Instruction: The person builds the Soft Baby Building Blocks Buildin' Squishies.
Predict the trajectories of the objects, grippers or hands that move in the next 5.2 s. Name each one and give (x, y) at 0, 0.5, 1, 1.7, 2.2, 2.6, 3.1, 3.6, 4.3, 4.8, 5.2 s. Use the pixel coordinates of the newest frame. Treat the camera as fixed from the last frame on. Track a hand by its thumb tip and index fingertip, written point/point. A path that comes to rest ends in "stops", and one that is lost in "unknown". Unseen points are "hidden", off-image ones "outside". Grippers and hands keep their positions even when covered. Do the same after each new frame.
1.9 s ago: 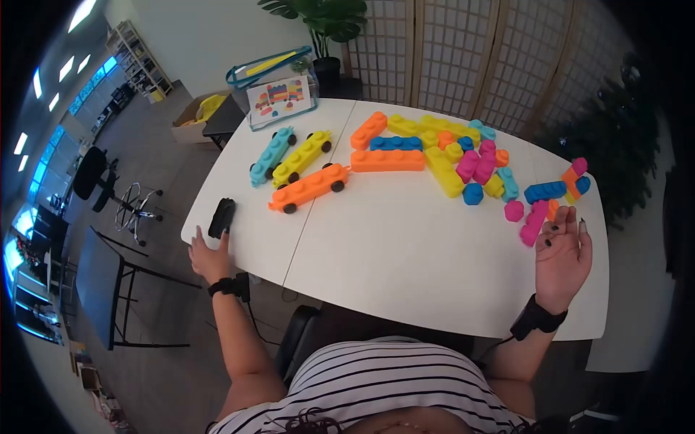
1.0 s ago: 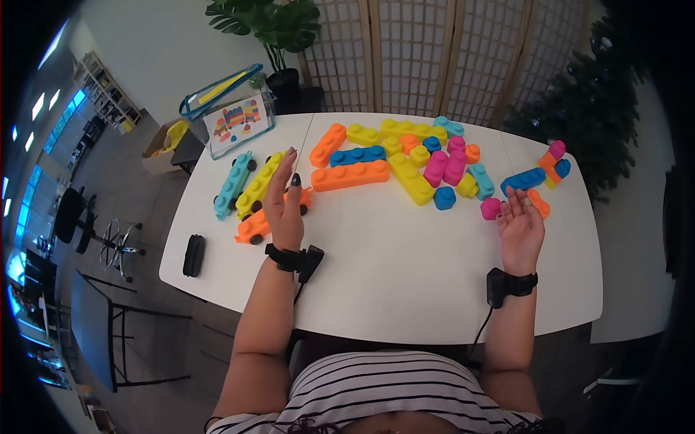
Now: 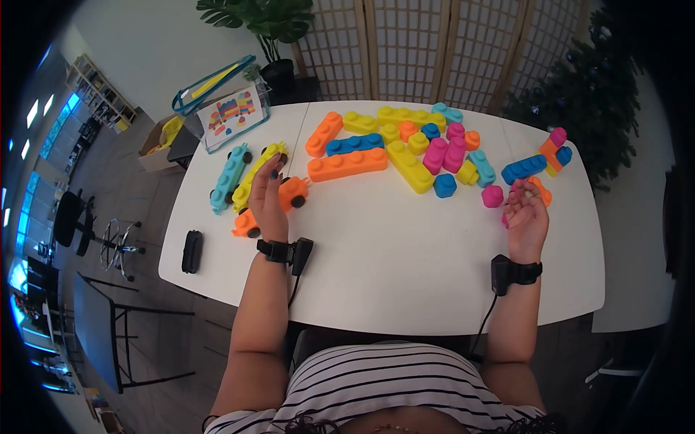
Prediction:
yellow wheeled car base: (255, 174) (255, 174) (260, 170) (264, 170) (325, 170) (399, 248) (396, 245) (394, 243) (390, 243) (390, 249) (382, 249)
long pink three-stud block: (507, 217) (507, 217) (507, 217) (507, 217) (507, 217) (507, 217) (507, 217) (507, 217) (433, 229) (401, 232) (398, 236)
left hand: (273, 174)/(276, 154) (270, 174)/(269, 155) (255, 176)/(243, 169) (260, 190)/(243, 181) (313, 195)/(303, 168) (372, 252)/(381, 228) (371, 235)/(384, 200) (348, 194)/(358, 188) (372, 246)/(383, 208) (375, 254)/(384, 219) (372, 247)/(381, 216)
right hand: (531, 191)/(525, 180) (527, 193)/(525, 189) (529, 197)/(531, 192) (519, 196)/(522, 191) (508, 189)/(512, 183) (482, 165)/(477, 162) (441, 166)/(444, 141) (517, 161)/(529, 149) (448, 241)/(426, 194) (414, 242)/(392, 208) (411, 257)/(394, 216)

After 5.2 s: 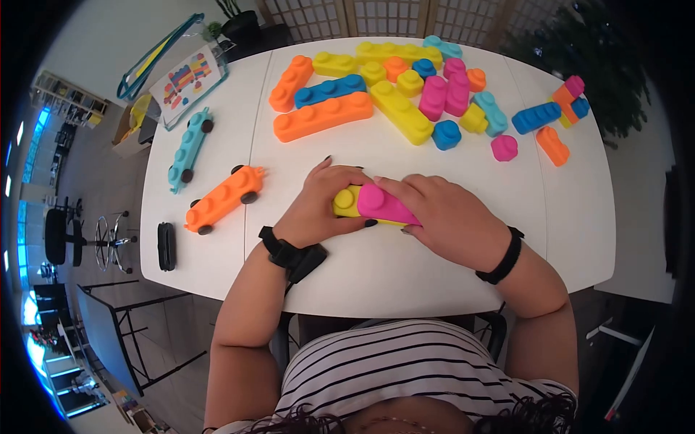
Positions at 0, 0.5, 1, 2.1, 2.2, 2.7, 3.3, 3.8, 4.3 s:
yellow wheeled car base: (375, 217) (385, 201) (379, 204) (397, 201) (396, 202) (393, 201) (384, 199) stops
long pink three-stud block: (393, 205) (399, 181) (374, 191) (413, 182) (412, 182) (409, 181) (384, 178) stops
small pink one-stud block: (504, 148) (504, 147) (335, 191) (351, 181) (351, 180) (346, 178) (338, 175) stops
light blue two-stud block: (490, 113) (490, 113) (490, 113) (490, 113) (490, 113) (494, 115) (425, 173) (417, 170) (420, 169)
left hand: (362, 220)/(370, 181) (359, 205)/(363, 169) (364, 212)/(364, 167) (353, 207)/(353, 162) (352, 206)/(353, 161) (350, 203)/(355, 154) (344, 193)/(349, 157) stops
right hand: (411, 232)/(386, 181) (510, 153)/(508, 131) (354, 203)/(341, 165) (491, 81)/(502, 65) (494, 90)/(505, 77) (499, 122)/(503, 87) (436, 184)/(422, 152) (429, 176)/(406, 149) (465, 116)/(467, 83)

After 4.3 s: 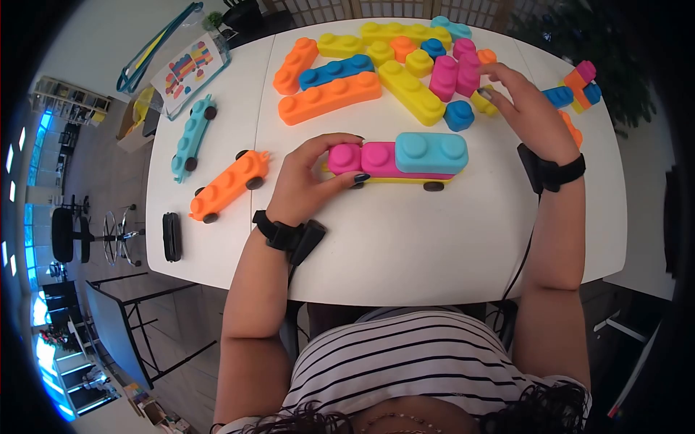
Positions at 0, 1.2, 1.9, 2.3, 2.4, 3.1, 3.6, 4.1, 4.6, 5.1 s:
long pink three-stud block: (389, 161) (415, 178) (415, 178) (400, 176) (398, 175) (387, 173) (387, 172) (386, 172) (386, 172) (393, 170)
small pink one-stud block: (344, 158) (359, 167) (349, 156) (347, 155) (345, 155) (342, 153) (341, 153) (340, 153) (339, 153) (337, 146)
light blue two-stud block: (431, 152) (412, 167) (430, 157) (407, 159) (406, 158) (398, 167) (397, 166) (395, 165) (399, 167) (405, 166)
small yellow one-stud block: (484, 102) (396, 157) (382, 152) (379, 151) (377, 151) (375, 148) (374, 148) (372, 148) (369, 148) (369, 143)
orange two-stud block: (572, 130) (572, 130) (545, 97) (434, 144) (433, 144) (421, 147) stops
left hand: (356, 176)/(355, 139) (366, 184)/(369, 144) (351, 175)/(359, 137) (351, 177)/(358, 137) stops
right hand: (477, 98)/(478, 63) (415, 161)/(392, 95) (541, 115)/(544, 90) (437, 161)/(437, 121) (436, 160)/(435, 121) (419, 165)/(418, 127) (411, 161)/(417, 126) (414, 164)/(415, 126) (419, 169)/(407, 119) (437, 165)/(401, 116)

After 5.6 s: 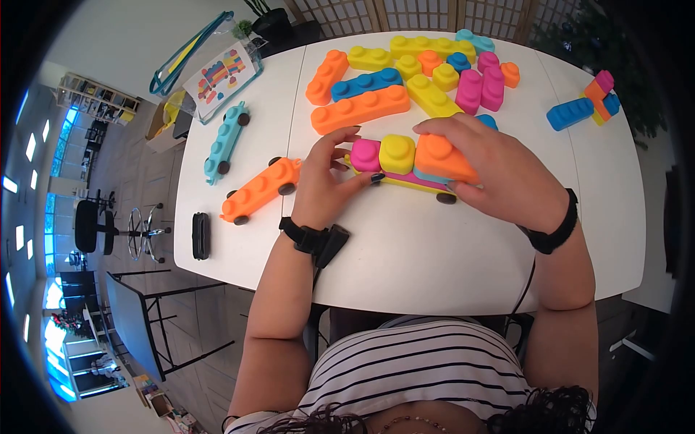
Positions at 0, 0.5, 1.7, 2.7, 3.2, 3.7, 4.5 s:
yellow wheeled car base: (410, 186) (410, 185) (323, 159) (315, 158) (291, 153) (281, 144) (281, 144)
light blue wheeled car base: (226, 141) (226, 141) (223, 143) (222, 143) (196, 167) (425, 222) (442, 230)
long pink three-stud block: (418, 180) (417, 179) (325, 152) (317, 151) (299, 148) (287, 141) (287, 141)
small pink one-stud block: (365, 154) (363, 154) (265, 140) (249, 146) (234, 144) (218, 143) (218, 143)
light blue two-stud block: (430, 177) (429, 176) (333, 146) (324, 146) (312, 144) (290, 134) (290, 134)
small yellow one-stud block: (396, 153) (395, 152) (304, 128) (297, 126) (278, 124) (248, 116) (248, 116)
orange two-stud block: (444, 157) (443, 156) (330, 124) (323, 126) (306, 124) (275, 115) (275, 115)
left hand: (371, 175)/(356, 129) (370, 171)/(359, 136) (219, 175)/(204, 164) (230, 167)/(210, 150) (209, 194)/(191, 184) (375, 250)/(374, 222) (386, 201)/(382, 132)
right hand: (459, 178)/(429, 129) (457, 179)/(426, 130) (345, 147)/(318, 101) (334, 154)/(309, 103) (315, 153)/(307, 87) (549, 81)/(537, 48) (395, 119)/(386, 92)

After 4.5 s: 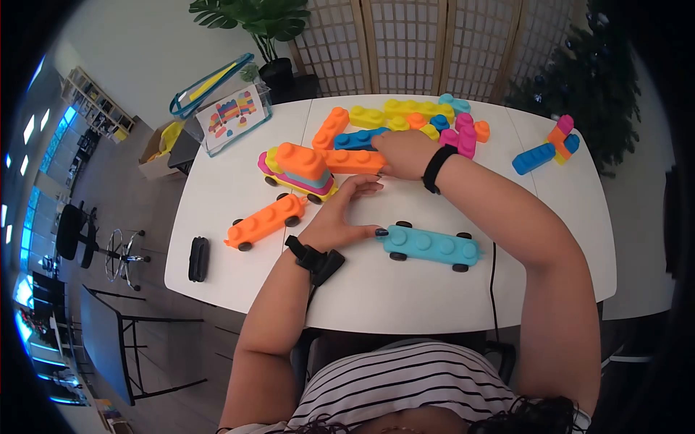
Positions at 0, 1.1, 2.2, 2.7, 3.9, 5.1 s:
light blue wheeled car base: (429, 246) (429, 246) (396, 226) (395, 223) (398, 224) (401, 222)
long orange four-stud block: (354, 162) (442, 236) (407, 209) (398, 206) stops
left hand: (380, 234)/(379, 179) (379, 210)/(370, 176) (363, 200)/(353, 175) (369, 202)/(367, 178) (377, 239)/(380, 189) (375, 227)/(379, 194)
right hand: (387, 170)/(381, 148) (486, 256)/(488, 229) (456, 229)/(455, 205) (443, 227)/(443, 202) (439, 232)/(435, 195) (432, 231)/(427, 195)

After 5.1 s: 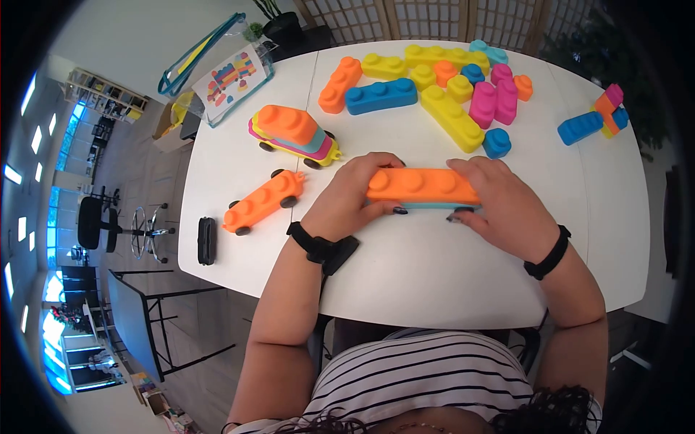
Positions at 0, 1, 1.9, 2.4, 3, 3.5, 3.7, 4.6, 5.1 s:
light blue wheeled car base: (424, 205) (429, 199) (433, 197) (431, 197) (397, 203) (431, 198) (439, 199) stops
long orange four-stud block: (421, 186) (373, 179) (384, 182) (413, 190) (419, 192) (423, 193) (438, 195) stops
yellow three-stud block: (452, 117) (436, 171) (443, 170) (440, 169) (482, 160) (436, 174) (454, 172) stops
small dark blue one-stud block: (496, 143) (496, 143) (496, 143) (508, 150) (380, 180) (387, 175) (385, 177) stops
pink two-stud block: (483, 104) (483, 104) (483, 104) (483, 104) (483, 104) (483, 104) (483, 104) (488, 123) (480, 137)
pink two-stud block: (506, 102) (506, 102) (506, 102) (506, 102) (506, 102) (506, 102) (506, 102) (501, 111) (497, 118)
left hand: (393, 204)/(397, 164) (395, 191)/(395, 159) (400, 197)/(397, 157) (395, 195)/(393, 157) (409, 198)/(379, 125) (406, 197)/(386, 134) (401, 205)/(402, 160) (399, 208)/(401, 167) (397, 207)/(402, 166)
right hand: (462, 213)/(457, 167) (481, 181)/(449, 137) (479, 189)/(436, 160) (514, 164)/(501, 129) (387, 195)/(375, 158) (408, 187)/(394, 138) (472, 117)/(465, 69) (493, 148)/(484, 100) (489, 135)/(473, 101)

